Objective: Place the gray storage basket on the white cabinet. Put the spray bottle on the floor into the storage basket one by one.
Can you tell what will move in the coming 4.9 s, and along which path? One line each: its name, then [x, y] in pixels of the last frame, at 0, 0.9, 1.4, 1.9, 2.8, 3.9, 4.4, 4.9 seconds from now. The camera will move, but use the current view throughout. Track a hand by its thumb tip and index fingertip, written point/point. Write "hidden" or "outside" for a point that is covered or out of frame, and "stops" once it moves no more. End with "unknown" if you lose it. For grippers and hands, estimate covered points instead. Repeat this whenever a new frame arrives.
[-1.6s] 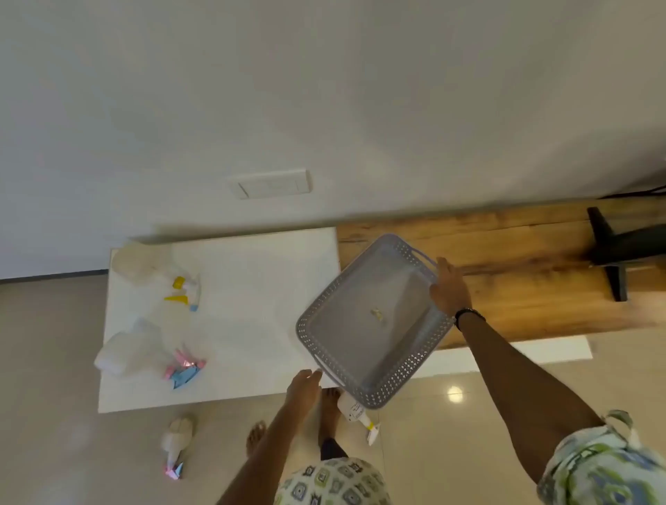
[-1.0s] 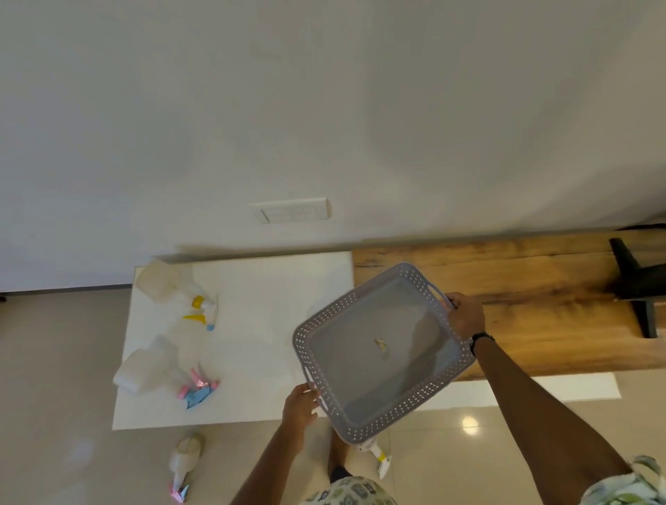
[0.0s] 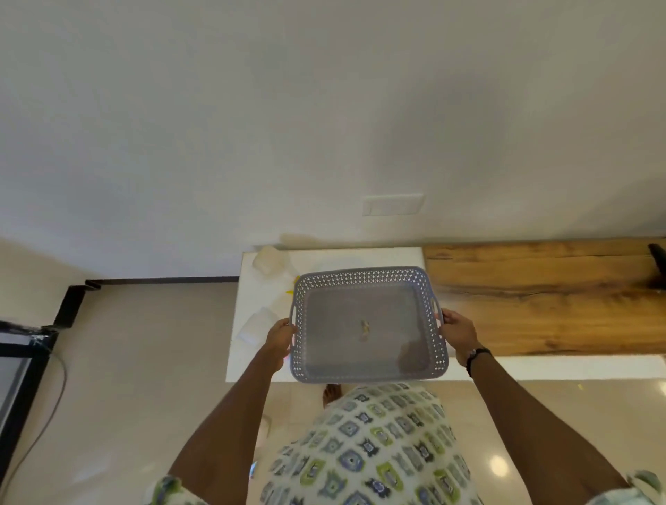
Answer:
gray perforated storage basket: [367, 325] [358, 279] [352, 282] stops
spray bottle with yellow trigger and blue nozzle: [275, 267] [275, 267] [275, 267] [275, 267] [253, 266] [386, 260] stops
left hand: [297, 332]/[301, 322] [306, 284]/[308, 279] [297, 297]/[290, 278] [286, 301]/[282, 285] [264, 274]/[273, 267] [379, 284]/[376, 262] [381, 287]/[377, 265] [319, 339]/[322, 336]
right hand: [440, 330]/[434, 315] [413, 285]/[405, 278] [411, 293]/[415, 272] [374, 298]/[379, 280] [320, 285]/[316, 279] [381, 262]/[388, 251] [383, 265]/[392, 252] [353, 327]/[358, 310]

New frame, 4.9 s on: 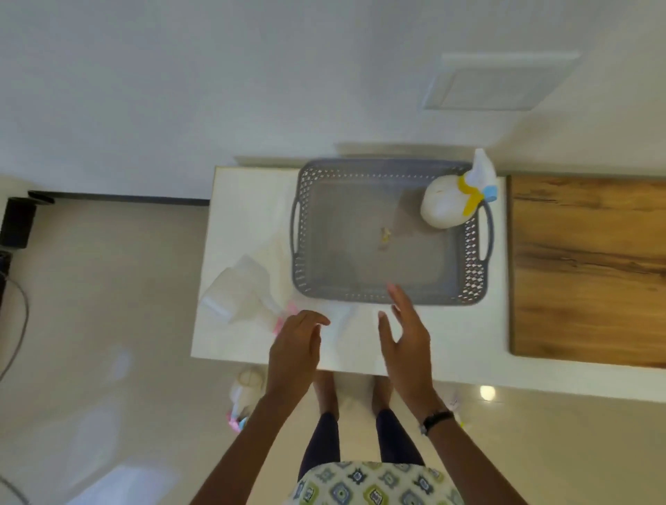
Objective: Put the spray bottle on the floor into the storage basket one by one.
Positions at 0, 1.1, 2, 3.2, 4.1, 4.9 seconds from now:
spray bottle with blue head and pink trigger: [243, 295] [265, 317] [379, 221] [389, 200] stops
left hand: [322, 327]/[328, 323] [257, 329]/[275, 304] [396, 225]/[392, 190] [400, 218]/[398, 182] [384, 349]/[383, 338] [432, 475]/[434, 457]
right hand: [381, 315]/[391, 285] [294, 324]/[290, 280] [373, 228]/[383, 208] [383, 222]/[407, 190] [422, 347]/[422, 328] [484, 493]/[480, 474]

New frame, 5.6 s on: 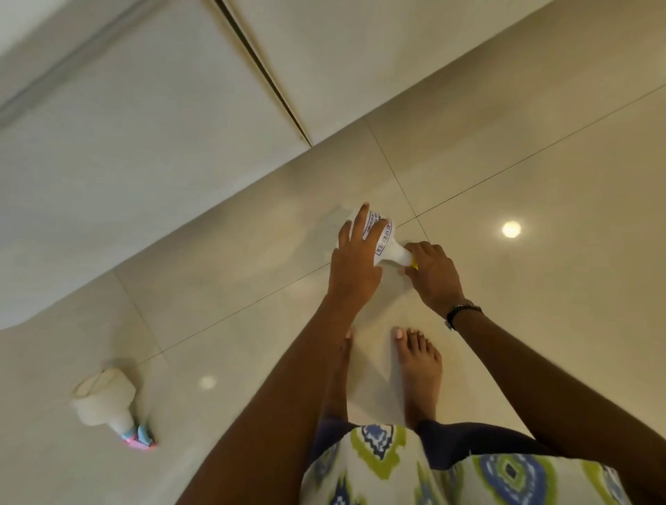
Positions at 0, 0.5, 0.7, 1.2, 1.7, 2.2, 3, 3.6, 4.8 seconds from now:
printed spray bottle with white head and yellow collar: [381, 239] [316, 293] [250, 324] hidden hidden outside outside stops
left hand: [378, 263]/[381, 215] [364, 300]/[356, 258] [315, 336]/[295, 270] unknown
right hand: [407, 267]/[407, 246] [381, 313]/[370, 276] [273, 382]/[251, 273] unknown

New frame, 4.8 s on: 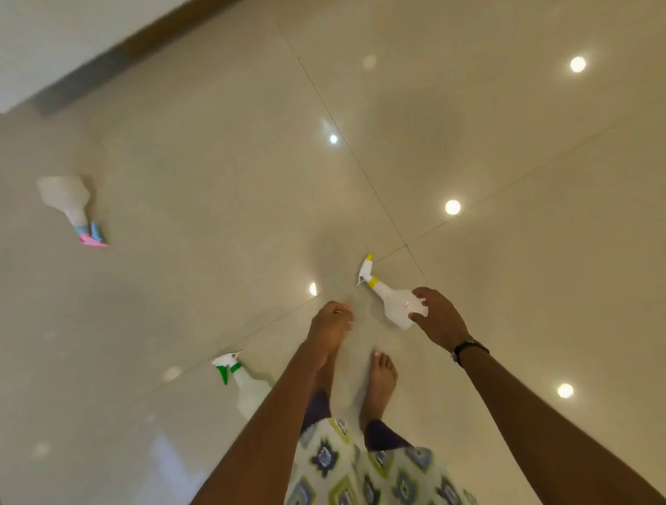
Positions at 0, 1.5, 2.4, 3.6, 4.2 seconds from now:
spray bottle with white head and yellow nozzle: [400, 304] [71, 60] outside outside outside
left hand: [349, 315]/[353, 311] [97, 29]/[124, 37] outside outside outside
right hand: [412, 316]/[415, 294] [105, 72]/[138, 44] outside outside outside

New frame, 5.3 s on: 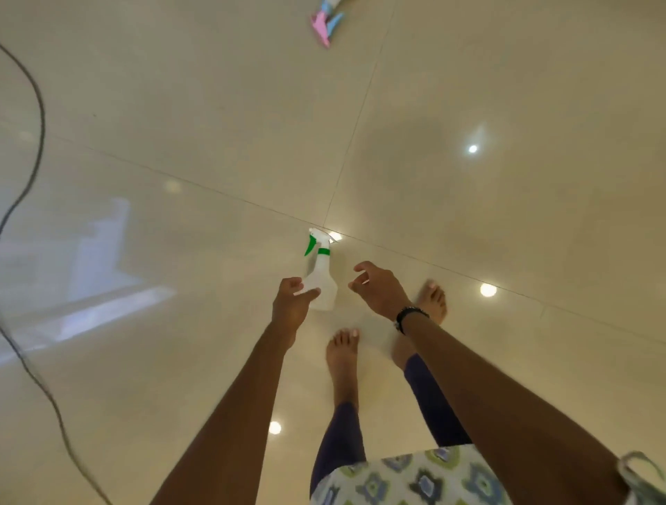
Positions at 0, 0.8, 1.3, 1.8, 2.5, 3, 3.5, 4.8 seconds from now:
spray bottle with green trigger: [319, 281] [324, 269] outside hidden hidden outside outside hidden
left hand: [321, 291]/[303, 281] [339, 284]/[319, 273] [545, 76]/[481, 28] outside unknown
right hand: [351, 282]/[354, 271] [327, 257]/[325, 263] outside unknown

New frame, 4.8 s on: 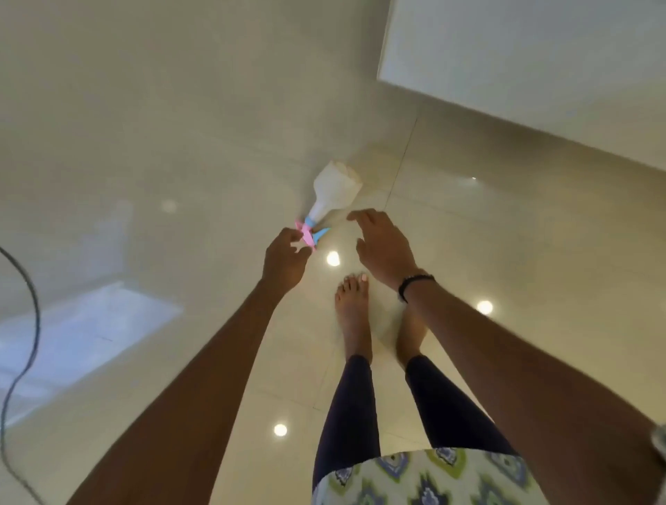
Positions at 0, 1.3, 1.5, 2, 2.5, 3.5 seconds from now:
spray bottle with pink head and blue trigger: [332, 193] [363, 178] [430, 133] hidden hidden hidden
left hand: [309, 248]/[303, 239] [388, 200]/[377, 178] [486, 155]/[457, 111] unknown
right hand: [368, 243]/[351, 216] [385, 174]/[375, 139] [515, 120]/[514, 37] unknown

